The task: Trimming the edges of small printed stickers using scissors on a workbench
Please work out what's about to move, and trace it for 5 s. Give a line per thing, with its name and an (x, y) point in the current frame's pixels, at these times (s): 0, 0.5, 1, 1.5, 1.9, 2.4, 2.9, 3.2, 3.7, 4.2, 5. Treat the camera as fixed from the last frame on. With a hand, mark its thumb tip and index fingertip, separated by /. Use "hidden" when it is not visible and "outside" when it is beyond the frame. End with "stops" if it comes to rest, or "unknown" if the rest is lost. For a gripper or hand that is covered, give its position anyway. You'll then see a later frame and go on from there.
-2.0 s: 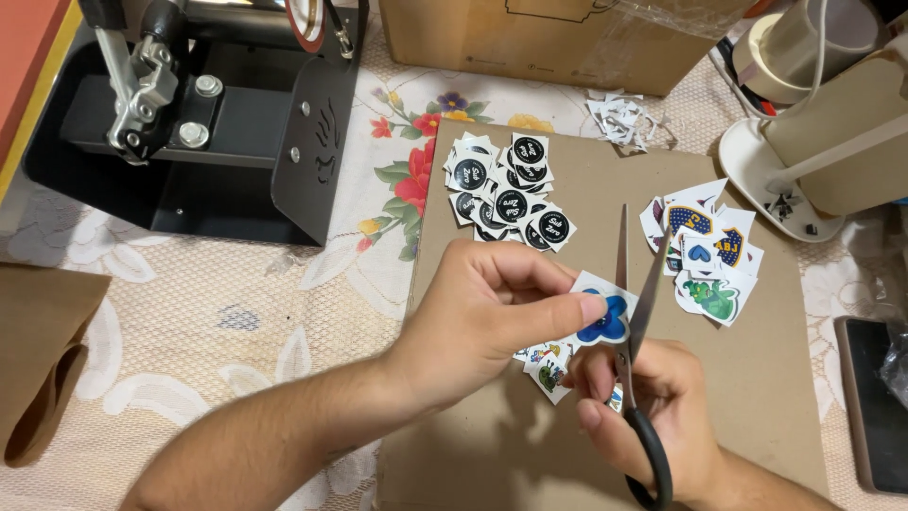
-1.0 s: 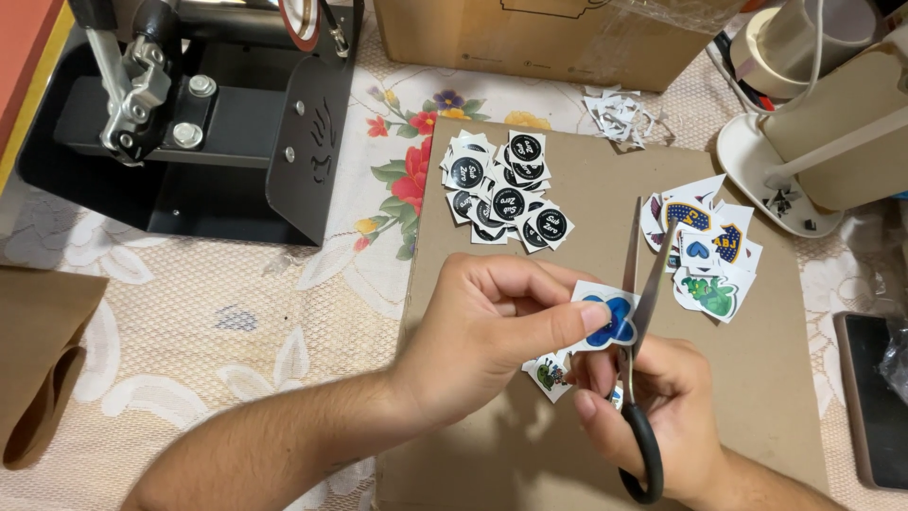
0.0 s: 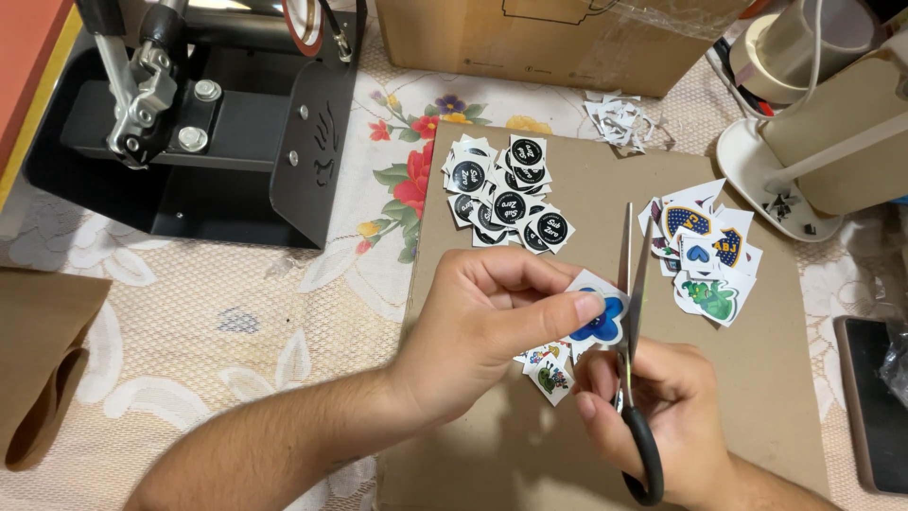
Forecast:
black-handled scissors: (626, 363) (624, 367) (621, 366) (617, 366) (615, 367) (619, 364) (624, 357) (625, 364) (616, 377) (608, 382) (606, 386)
blue flower sticker: (596, 315) (595, 319) (592, 315) (585, 309) (582, 305) (589, 304) (597, 312) (599, 317) (589, 323) (579, 324) (578, 338)
left hand: (592, 306)/(586, 308) (591, 308)/(585, 315) (590, 304)/(580, 308) (586, 296)/(582, 291) (583, 288)/(583, 281) (597, 316)/(619, 291) (605, 325)/(598, 360) (603, 327)/(593, 342) (594, 336)/(578, 337) (583, 340)/(536, 345) (581, 354)/(558, 354)
right hand: (576, 396)/(617, 413) (575, 399)/(614, 416) (573, 397)/(611, 417) (571, 397)/(608, 416) (570, 395)/(605, 414) (573, 397)/(604, 408) (583, 387)/(610, 398) (584, 395)/(610, 403) (577, 408)/(608, 420) (572, 417)/(610, 426) (578, 428)/(611, 425)

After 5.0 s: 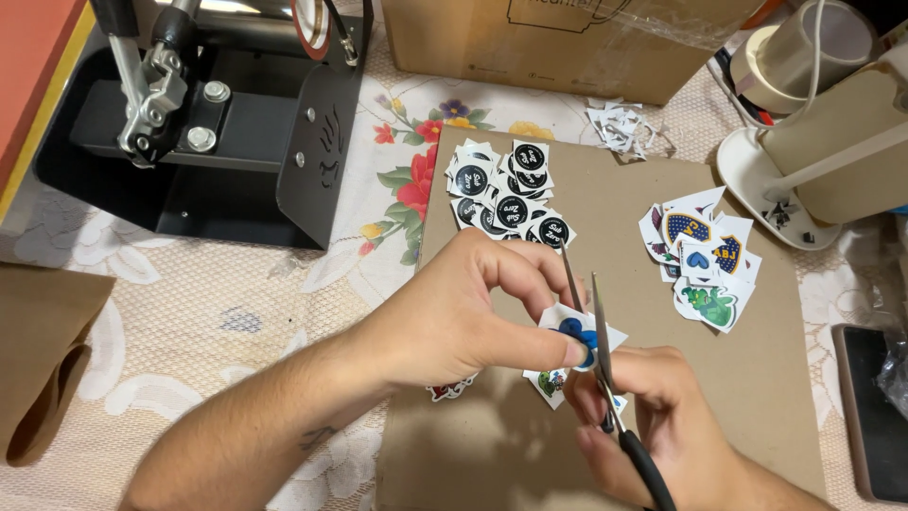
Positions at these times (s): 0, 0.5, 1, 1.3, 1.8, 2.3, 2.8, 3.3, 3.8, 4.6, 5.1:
black-handled scissors: (604, 386) (617, 378) (615, 379) (616, 379) (616, 376) (630, 370) (630, 367) (631, 365) (631, 365) (620, 370) (624, 366)
blue flower sticker: (577, 338) (586, 332) (585, 336) (586, 336) (587, 333) (605, 336) (605, 336) (603, 328) (599, 321) (578, 310) (593, 301)
left hand: (581, 354)/(558, 354) (594, 323)/(589, 325) (595, 325)/(578, 332) (595, 325)/(580, 331) (595, 325)/(580, 331) (604, 340)/(589, 343) (600, 343)/(590, 342) (594, 327)/(589, 326) (593, 317)/(583, 320) (580, 293)/(570, 292) (596, 306)/(602, 310)
right hand: (577, 427)/(609, 425) (583, 421)/(618, 419) (583, 414)/(614, 420) (585, 418)/(612, 419) (583, 413)/(610, 417) (594, 408)/(618, 409) (590, 400)/(615, 408) (589, 396)/(623, 409) (586, 396)/(623, 409) (579, 401)/(617, 418) (576, 396)/(612, 415)

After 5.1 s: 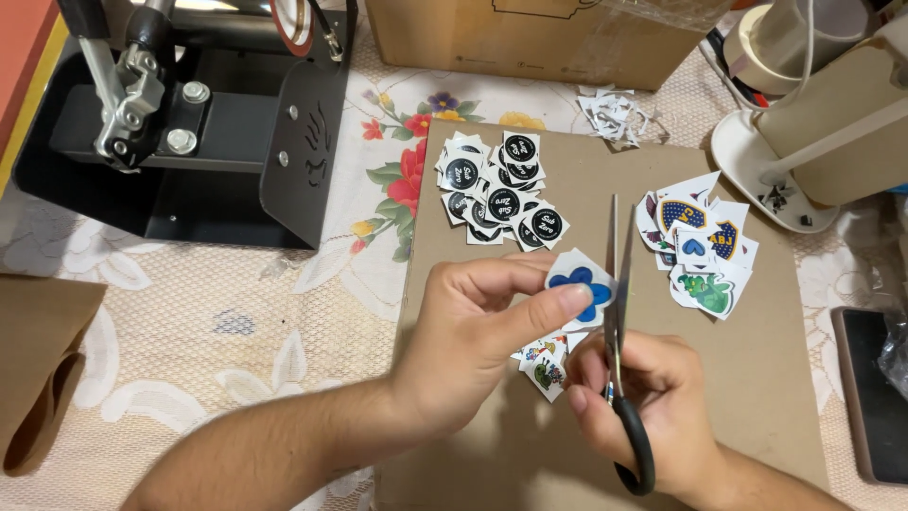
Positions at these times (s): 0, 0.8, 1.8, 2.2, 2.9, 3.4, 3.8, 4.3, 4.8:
blue flower sticker: (579, 291) (586, 308) (590, 289) (589, 301) (585, 303) (578, 305) (583, 312) (588, 309) (587, 318)
left hand: (581, 297)/(588, 300) (601, 315)/(578, 356) (593, 317)/(593, 302) (596, 317)/(585, 353) (586, 314)/(577, 321) (580, 318)/(569, 320) (586, 324)/(571, 330) (590, 328)/(583, 323) (590, 306)/(581, 315)
right hand: (566, 387)/(604, 406) (578, 388)/(606, 395) (578, 388)/(611, 399) (574, 387)/(601, 388) (578, 393)/(603, 396) (578, 398)/(612, 406) (580, 400)/(603, 400) stops

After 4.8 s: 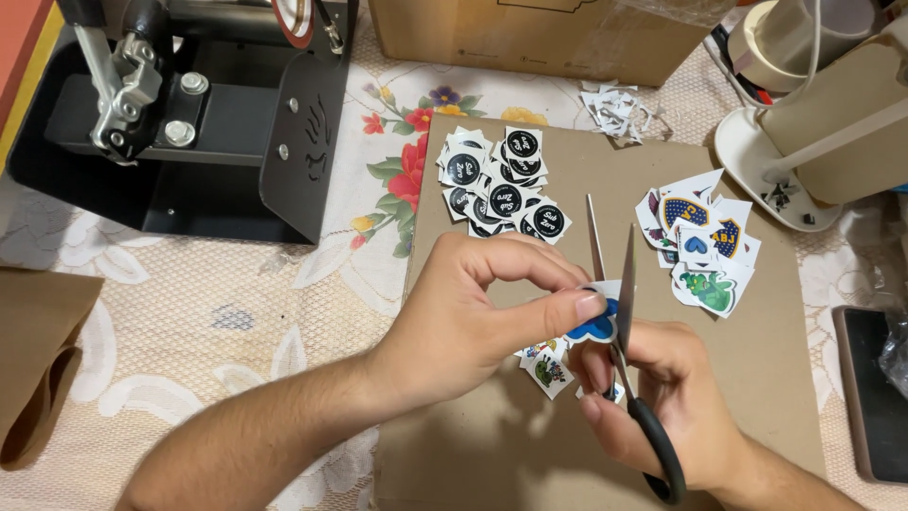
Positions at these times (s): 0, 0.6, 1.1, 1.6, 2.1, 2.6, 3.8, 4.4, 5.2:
blue flower sticker: (592, 315) (590, 316) (603, 324) (602, 321) (599, 311) (586, 303) (568, 292) (573, 275) (584, 301)
left hand: (596, 303)/(585, 312) (597, 306)/(584, 314) (615, 327)/(604, 359) (615, 327)/(602, 355) (595, 308)/(582, 313) (584, 294)/(575, 292) (575, 272)/(570, 272) (576, 292)/(574, 293) (596, 318)/(575, 340)

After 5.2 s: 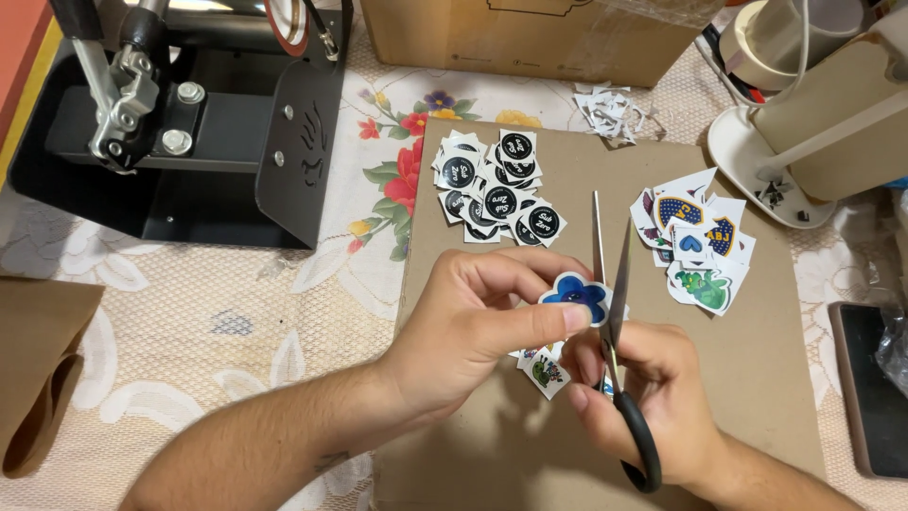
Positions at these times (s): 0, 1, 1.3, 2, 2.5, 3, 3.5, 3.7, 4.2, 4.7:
black-handled scissors: (609, 353) (603, 371) (602, 369) (611, 361) (608, 362) (622, 354) (621, 352) (621, 352) (618, 354) (612, 359)
blue flower sticker: (575, 299) (565, 317) (565, 318) (576, 316) (576, 321) (594, 320) (594, 321) (592, 318) (582, 309) (566, 307)
left hand: (586, 316)/(566, 338) (572, 336)/(547, 337) (573, 336)/(549, 337) (579, 297)/(579, 300) (583, 305)/(577, 305) (588, 315)/(583, 319) (590, 313)/(582, 321) (591, 310)/(577, 318) (583, 300)/(573, 304) (576, 288)/(562, 292)
right hand: (569, 384)/(595, 388) (570, 408)/(603, 409) (572, 410)/(606, 407) (576, 403)/(613, 404) (575, 403)/(607, 403) (581, 393)/(613, 397) stops

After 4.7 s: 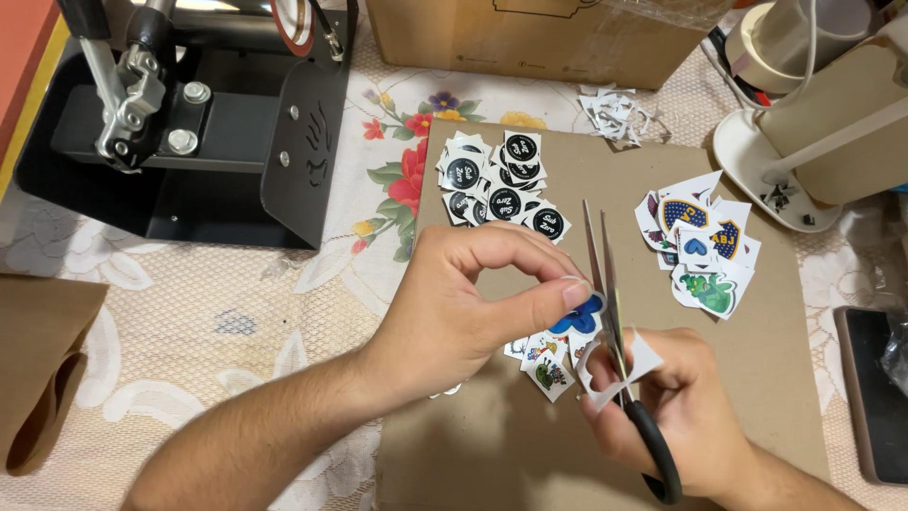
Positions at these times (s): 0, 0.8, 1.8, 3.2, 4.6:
black-handled scissors: (619, 363) (627, 328) (616, 325) (561, 330) (723, 329)
blue flower sticker: (575, 311) (590, 262) (582, 263) (503, 391) (462, 363)
white paper offcut: (629, 369) (630, 352) (603, 356) (511, 348) (585, 251)
left hand: (585, 293)/(571, 296) (609, 326)/(581, 314) (588, 292)/(591, 301) (500, 412)/(498, 425) (577, 247)/(574, 241)
right hand: (585, 394)/(623, 407) (596, 358)/(604, 367) (585, 371)/(606, 370) (525, 362)/(540, 358) (654, 370)/(677, 314)

